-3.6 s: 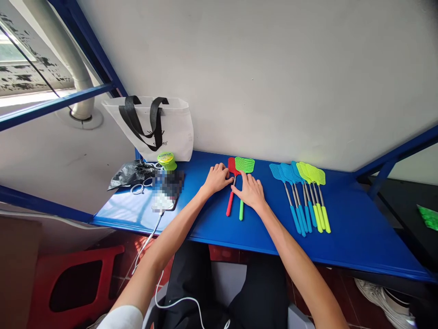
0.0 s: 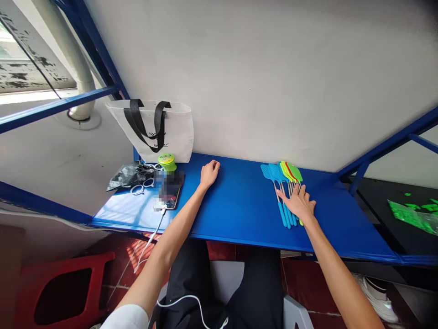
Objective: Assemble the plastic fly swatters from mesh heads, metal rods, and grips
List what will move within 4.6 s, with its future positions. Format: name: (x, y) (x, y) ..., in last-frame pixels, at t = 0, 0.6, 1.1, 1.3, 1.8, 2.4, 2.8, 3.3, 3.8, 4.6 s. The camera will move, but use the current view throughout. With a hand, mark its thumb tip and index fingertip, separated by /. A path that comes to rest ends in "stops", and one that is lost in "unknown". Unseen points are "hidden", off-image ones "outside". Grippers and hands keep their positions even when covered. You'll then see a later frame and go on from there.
red and green fly swatters: (296, 179) (293, 177) (296, 178) (297, 177) (297, 177) (299, 177) (300, 177) (305, 186) stops
pair of blue grips: (284, 215) (283, 214) (284, 213) (284, 213) (282, 212) (296, 219) (297, 218) (295, 216) (295, 216) hidden
pair of blue grips: (292, 218) (290, 217) (291, 215) (293, 215) (292, 219) (302, 225) (303, 223) (300, 210) stops
right hand: (279, 188)/(298, 184) (279, 188)/(287, 181) (283, 187)/(293, 181) (282, 188)/(293, 180) (276, 188)/(287, 180) (284, 193)/(287, 182) (286, 191)/(293, 181) (245, 189)/(241, 182) (252, 179)/(252, 173) (273, 183)/(276, 178)

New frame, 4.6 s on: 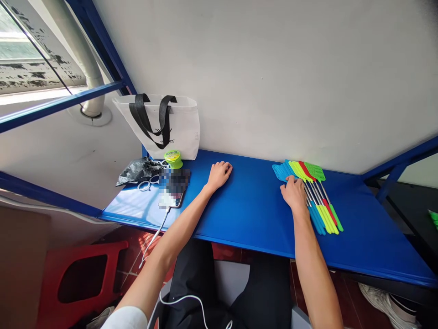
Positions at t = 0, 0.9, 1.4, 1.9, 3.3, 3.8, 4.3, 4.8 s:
pair of blue mesh heads: (280, 171) (260, 169) (258, 171) (260, 154) (232, 166) (226, 167) (213, 172) (213, 172)
pair of metal rods: hidden (275, 190) (275, 189) (271, 186) (249, 197) (264, 216) (276, 183) (265, 191)
pair of blue grips: hidden (288, 209) (303, 220) (280, 215) (268, 229) (278, 263) (254, 210) (227, 240)
left hand: (231, 167)/(231, 170) (238, 174)/(239, 173) (243, 177)/(244, 174) (254, 175)/(256, 187) (229, 157)/(223, 170) (227, 159)/(218, 157) unknown
right hand: (284, 184)/(288, 179) (282, 179)/(284, 177) (266, 182)/(270, 185) (265, 173)/(263, 177) (240, 183)/(244, 191) (259, 205)/(256, 211) (281, 174)/(272, 179) (281, 158)/(272, 167)

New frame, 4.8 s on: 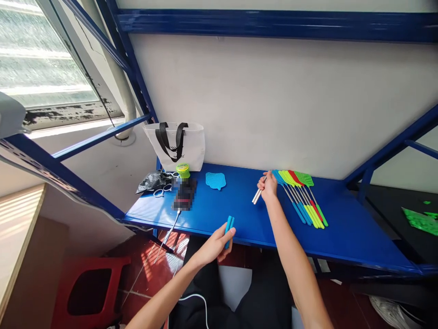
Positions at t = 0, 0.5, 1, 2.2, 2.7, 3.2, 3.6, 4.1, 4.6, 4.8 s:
pair of metal rods: (259, 194) (238, 191) (236, 183) (235, 187) (234, 185) (229, 183) stops
pair of blue grips: (229, 229) (228, 191) (248, 182) (253, 186) stops
pair of blue mesh heads: (278, 176) (278, 176) (278, 176) (269, 177) (259, 169) (230, 194) (227, 211) (183, 187) (212, 180) (213, 178)
pair of metal rods: (288, 194) (288, 194) (288, 194) (283, 195) (274, 188) (256, 198) (260, 205) (287, 193) (275, 182) (269, 181)
pair of blue grips: (300, 213) (300, 213) (300, 213) (299, 218) (289, 204) (280, 204) (286, 201) (314, 203) (259, 202) (256, 204)
left hand: (238, 227)/(233, 234) (233, 195)/(233, 194) (253, 188)/(251, 181) (238, 188)/(237, 186) (236, 175)/(238, 179) (230, 188)/(226, 194) (228, 207)/(213, 217) (182, 184)/(171, 196) (214, 179)/(209, 174) (214, 176)/(213, 169)
right hand: (269, 166)/(264, 174) (237, 177)/(237, 176) (248, 181)/(247, 176) (278, 189)/(277, 187) (268, 182)/(265, 179) (247, 200)/(241, 197) (253, 207)/(245, 208) (286, 191)/(282, 193) (270, 175)/(268, 182) (268, 177)/(263, 187)

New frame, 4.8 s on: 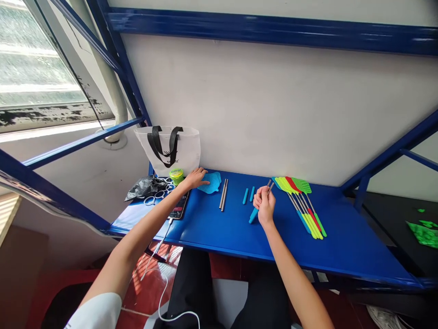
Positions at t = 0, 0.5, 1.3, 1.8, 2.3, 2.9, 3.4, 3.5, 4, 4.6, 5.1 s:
pair of metal rods: (224, 195) (224, 195) (224, 195) (226, 183) (226, 180) (227, 189) stops
pair of metal rods: (267, 191) (259, 191) (256, 209) (231, 186) (232, 190) stops
pair of blue grips: (253, 216) (247, 215) (244, 195) (245, 195) (246, 194) (246, 194) (246, 194) (246, 194) hidden hidden hidden
blue and yellow mesh heads: (279, 183) (279, 183) (279, 183) (279, 183) (279, 183) (258, 185) (262, 180) (264, 176) (238, 183) (236, 187) (171, 157)
pair of metal rods: (294, 202) (294, 202) (294, 202) (294, 202) (285, 201) (276, 200) (278, 198) (279, 194) (256, 195) (257, 208) (293, 225)
blue and yellow grips: (309, 225) (309, 225) (309, 225) (309, 225) (309, 225) (296, 221) (296, 219) (296, 217) hidden hidden hidden
left hand: (210, 182)/(208, 174) (251, 218)/(246, 226) (245, 189)/(238, 190) (227, 191)/(226, 192) (235, 198)/(233, 195) (242, 197)/(239, 196) (246, 203)/(243, 199) (249, 202)/(246, 198) (237, 181)/(236, 178) (233, 180)/(228, 184) (183, 157)/(185, 165)
right hand: (265, 186)/(260, 195) (261, 180)/(256, 194) (256, 188)/(255, 193) (236, 181)/(238, 177) (288, 194)/(291, 191) (270, 195)/(270, 190) (272, 190)/(272, 192) (273, 187)/(272, 189) (248, 191)/(246, 199) (246, 199)/(252, 212) (284, 219)/(291, 232)

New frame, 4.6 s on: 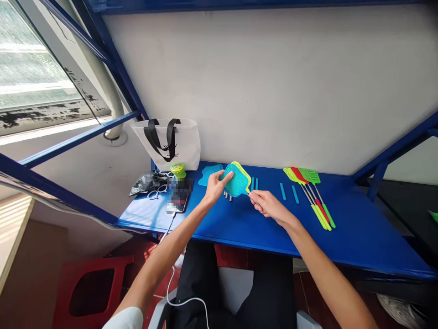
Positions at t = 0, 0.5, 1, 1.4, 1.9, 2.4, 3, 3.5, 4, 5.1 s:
blue and yellow mesh heads: (237, 179) (165, 150) (214, 174) (207, 170) stops
pair of metal rods: (259, 200) (297, 217) (283, 187) (255, 171) (274, 180) (271, 189) (245, 188) (248, 185) (242, 189) (234, 184)
blue and yellow grips: hidden hidden (269, 212) (242, 191) (246, 203) (252, 181) (238, 175) (250, 179) (263, 185) (263, 185)
left hand: (234, 171)/(229, 177) (178, 150)/(182, 158) (216, 168)/(210, 168) (240, 180)/(240, 182) (252, 203)/(246, 216) (253, 180)/(245, 182) (235, 178)/(234, 178) (241, 184)/(245, 186) (226, 175)/(227, 176) (235, 190)/(229, 180)
right hand: (248, 191)/(254, 204) (288, 211)/(296, 224) (279, 170)/(280, 184) (255, 164)/(254, 178) (296, 161)/(286, 175) (282, 163)/(279, 177) (241, 173)/(243, 176) (248, 171)/(249, 173) (237, 180)/(239, 170) (248, 185)/(244, 179)

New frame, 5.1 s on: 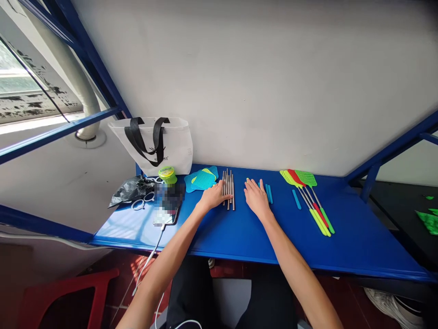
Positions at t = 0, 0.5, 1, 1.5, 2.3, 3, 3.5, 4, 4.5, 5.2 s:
pair of yellow mesh heads: (288, 177) (288, 177) (288, 177) (291, 177) (239, 222) (220, 256) (203, 182) (197, 181) stops
pair of metal rods: (305, 197) (305, 197) (305, 197) (305, 198) (285, 240) (269, 242) (305, 195) (268, 179) (320, 175) hidden
pair of yellow grips: (320, 222) (320, 222) (320, 222) (321, 230) (323, 246) (306, 218) (279, 219) (250, 205) (249, 231) (260, 188)
left hand: (232, 196)/(224, 184) (237, 212)/(233, 185) (238, 204)/(235, 184) (238, 195)/(233, 183) (244, 223)/(245, 223) (200, 257)/(194, 257) (209, 180)/(196, 191) (231, 186)/(224, 180) (261, 224)/(254, 233) (232, 177)/(233, 180)
right hand: (245, 189)/(240, 183) (256, 188)/(254, 189) (305, 196)/(307, 195) (304, 198)/(300, 197) (262, 230)/(267, 241) (273, 228)/(273, 232) (301, 178)/(292, 190) (264, 172)/(258, 179) (328, 156)/(319, 168) unknown

